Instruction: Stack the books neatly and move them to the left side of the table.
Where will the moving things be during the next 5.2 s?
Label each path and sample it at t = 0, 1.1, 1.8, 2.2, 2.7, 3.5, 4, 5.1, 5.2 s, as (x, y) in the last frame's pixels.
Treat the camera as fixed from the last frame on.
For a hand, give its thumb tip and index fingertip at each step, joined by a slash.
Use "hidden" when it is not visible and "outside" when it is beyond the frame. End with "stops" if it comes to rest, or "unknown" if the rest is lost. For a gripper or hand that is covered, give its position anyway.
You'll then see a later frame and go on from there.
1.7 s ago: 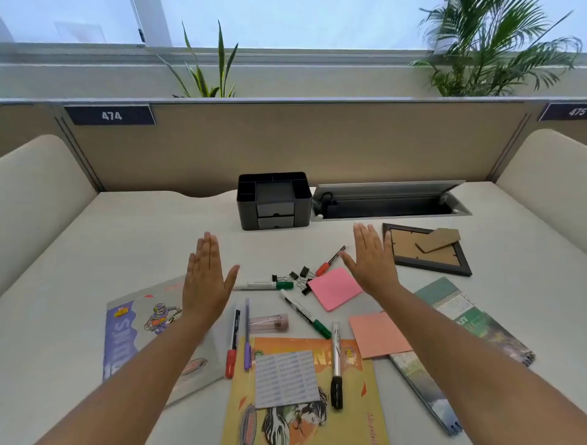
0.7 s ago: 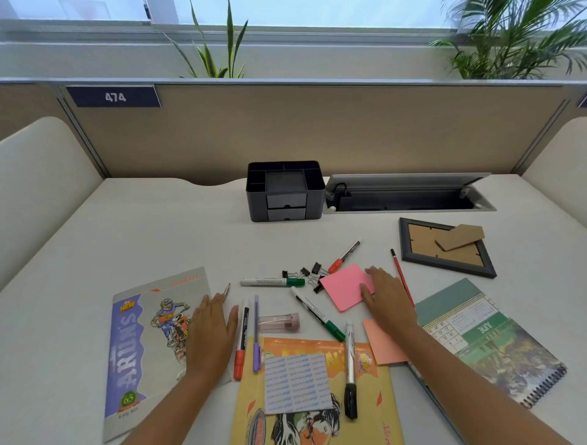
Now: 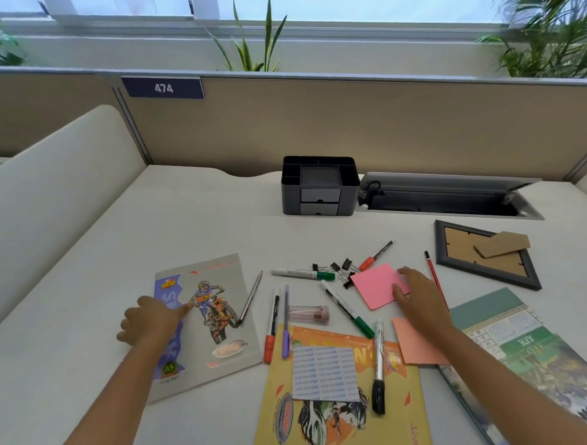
grey notebook with motorbike cover: (204, 321) (204, 265) (185, 239) (168, 224) (165, 212) stops
yellow notebook: (341, 404) (341, 404) (341, 404) (341, 404) (341, 404) (341, 404) (330, 406) (323, 412) (328, 405)
orange sticky note pad with printed backing: (325, 373) (325, 373) hidden hidden hidden (301, 371) (310, 345) hidden hidden
left hand: (190, 304)/(145, 313) (157, 259)/(163, 249) (160, 246)/(143, 225) (159, 255)/(159, 229) (152, 239)/(146, 216) (257, 330)/(254, 309) (281, 391)/(263, 393) (251, 342)/(258, 350) (254, 352)/(257, 358)
right hand: (394, 285)/(398, 270) (267, 293)/(271, 258) (230, 260)/(235, 252) (198, 246)/(204, 253) (193, 258)/(203, 249) (286, 339)/(292, 302) (311, 342)/(329, 315) (313, 353)/(330, 381) (330, 335)/(337, 361)

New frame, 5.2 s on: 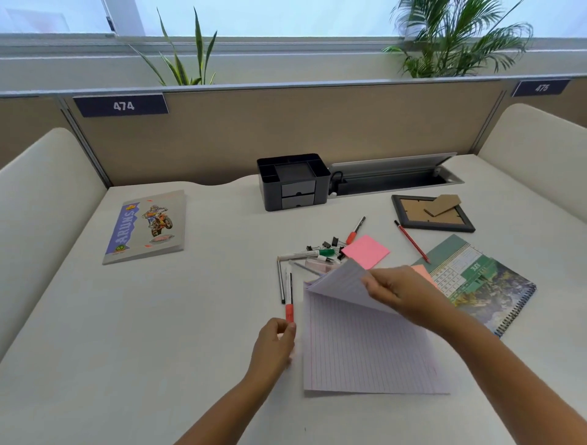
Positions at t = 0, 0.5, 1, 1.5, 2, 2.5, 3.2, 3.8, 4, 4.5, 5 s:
yellow notebook: (367, 335) (371, 277) (307, 270) (232, 271) (221, 236) (175, 224) (162, 226) (149, 228) (152, 226) (148, 228) (148, 228)
left hand: (290, 320)/(293, 325) (311, 286)/(316, 278) (276, 261)/(265, 252) (193, 258)/(191, 264) (149, 237)/(169, 230) (116, 242)/(134, 240) (129, 259)/(108, 252) (119, 267)/(107, 257) (118, 268)/(108, 257) (157, 264)/(159, 244) (275, 281)/(269, 267)
right hand: (359, 279)/(368, 298) (386, 221)/(374, 244) (360, 208)/(334, 233) (280, 217)/(249, 235) (263, 201)/(237, 225) (194, 220)/(204, 199) (172, 248)/(174, 231) (166, 248)/(168, 231) (166, 248)/(169, 230) (214, 245)/(212, 234) (338, 228)/(328, 227)

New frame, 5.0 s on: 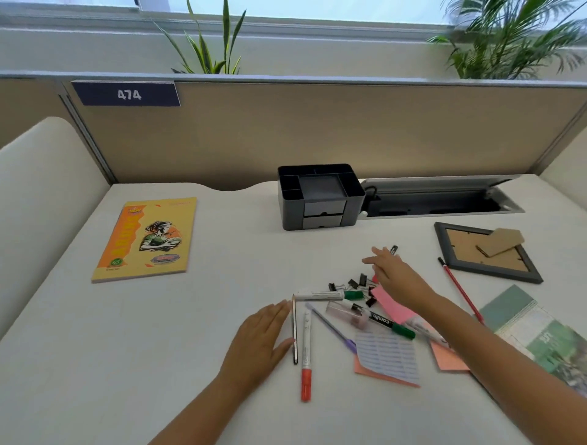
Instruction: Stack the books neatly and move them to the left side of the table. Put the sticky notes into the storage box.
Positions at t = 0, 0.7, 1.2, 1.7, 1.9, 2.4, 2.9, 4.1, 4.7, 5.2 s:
pink sticky note pad: (389, 305) (393, 299) (408, 291) (339, 250) (327, 250) (315, 211) (307, 152) (298, 151) (305, 168) (305, 168)
left hand: (292, 332)/(286, 308) (288, 322)/(273, 308) (337, 317)/(321, 302) (319, 250)/(322, 255) (307, 253)/(309, 261) (289, 254)/(280, 259) (286, 255)/(280, 260) (288, 254)/(279, 258) (286, 254)/(277, 258) (292, 269)/(284, 271)
right hand: (375, 266)/(361, 260) (400, 299)/(397, 264) (413, 270)/(398, 270) (355, 241)/(345, 232) (345, 243)/(335, 238) (340, 209)/(333, 200) (329, 150)/(321, 145) (314, 149)/(306, 146) (325, 162)/(323, 147) (388, 248)/(378, 237)

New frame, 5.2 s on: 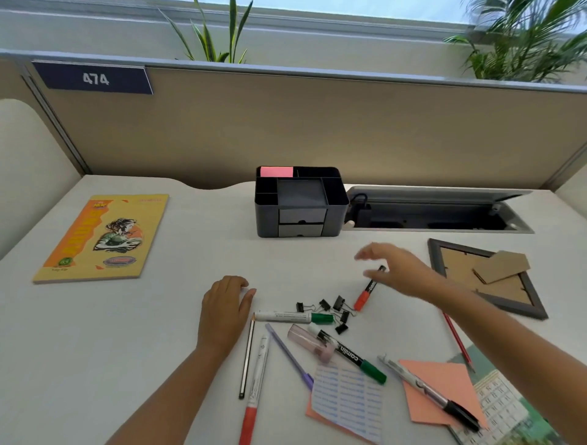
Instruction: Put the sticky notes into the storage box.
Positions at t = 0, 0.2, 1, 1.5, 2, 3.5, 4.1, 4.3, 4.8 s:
orange sticky note pad with printed backing: (347, 401) (347, 401) (342, 389) (387, 355) (398, 311) (282, 174) stops
orange sticky note pad: (442, 393) (442, 393) (442, 393) (442, 393) (442, 393) (442, 393) (442, 393) (442, 393) (426, 378)
purple pen: (290, 356) (290, 356) (290, 356) (312, 349) (295, 338) stops
left hand: (250, 288)/(245, 289) (251, 298)/(247, 298) (251, 309)/(248, 306) (251, 311)/(248, 307) (250, 313)/(246, 312) (246, 304)/(247, 302) (251, 304)/(240, 300) (256, 303)/(249, 298) (325, 329)/(315, 317)
right hand: (363, 273)/(353, 258) (366, 346)/(355, 334) (351, 381)/(333, 366) (380, 328)/(349, 318) (406, 292)/(387, 299) (302, 173)/(299, 159) (411, 319)/(400, 303) (444, 389)/(429, 343) (438, 384)/(433, 344)

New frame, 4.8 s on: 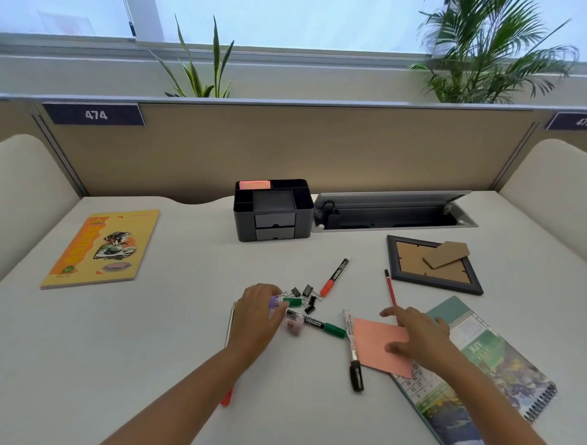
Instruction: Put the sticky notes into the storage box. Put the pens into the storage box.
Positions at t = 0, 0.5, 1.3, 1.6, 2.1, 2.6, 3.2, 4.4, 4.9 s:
orange sticky note pad: (382, 347) (362, 294) (245, 182) (246, 165) (254, 177) (252, 183) stops
red-capped marker: (334, 278) (334, 278) (334, 278) (334, 278) (334, 278) (334, 278) (334, 278) (268, 183) (245, 195)
left hand: (286, 300)/(281, 295) (320, 306)/(316, 294) (227, 183)/(230, 186) (229, 163)/(233, 166) (237, 174)/(239, 173) (212, 198)/(227, 184) (207, 287)/(202, 269) (207, 286)/(206, 284) (207, 287)/(206, 284)
right hand: (382, 342)/(379, 311) (373, 300)/(376, 296) (347, 279)/(362, 267) (351, 268)/(356, 264) (350, 267)/(354, 264) (348, 266)/(353, 262) (342, 272)/(352, 268) (272, 180)/(270, 177) (248, 193)/(255, 179)

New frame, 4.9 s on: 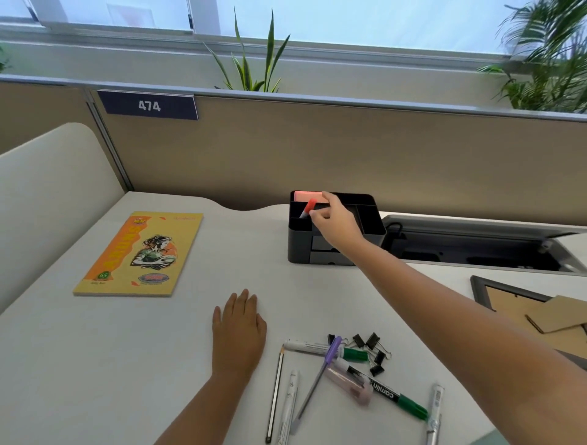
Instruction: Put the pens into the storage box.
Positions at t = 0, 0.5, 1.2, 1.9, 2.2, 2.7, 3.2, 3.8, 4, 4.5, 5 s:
red-capped marker: (288, 408) (288, 408) (279, 441) (345, 244) (328, 189) (297, 200) stops
black-capped marker: (434, 415) (434, 415) (434, 415) (434, 415) (434, 415) (434, 415) outside (427, 405) (391, 307) (324, 180) (302, 201)
left hand: (254, 317)/(251, 309) (257, 311)/(253, 305) (254, 315)/(250, 309) (256, 313)/(251, 308) (257, 313)/(252, 308) (254, 312)/(251, 306) (256, 328)/(252, 322) (259, 346)/(256, 338) (257, 346)/(256, 339) (259, 345)/(259, 338) (257, 341)/(257, 333)
right hand: (313, 209)/(321, 191) (326, 311)/(318, 292) outside (345, 251)/(342, 240) (331, 188)/(327, 182) (319, 208)/(324, 195) (399, 428)/(376, 409) (419, 422)/(403, 400) (404, 305)/(402, 285) (335, 174)/(339, 166) (321, 189)/(329, 171)

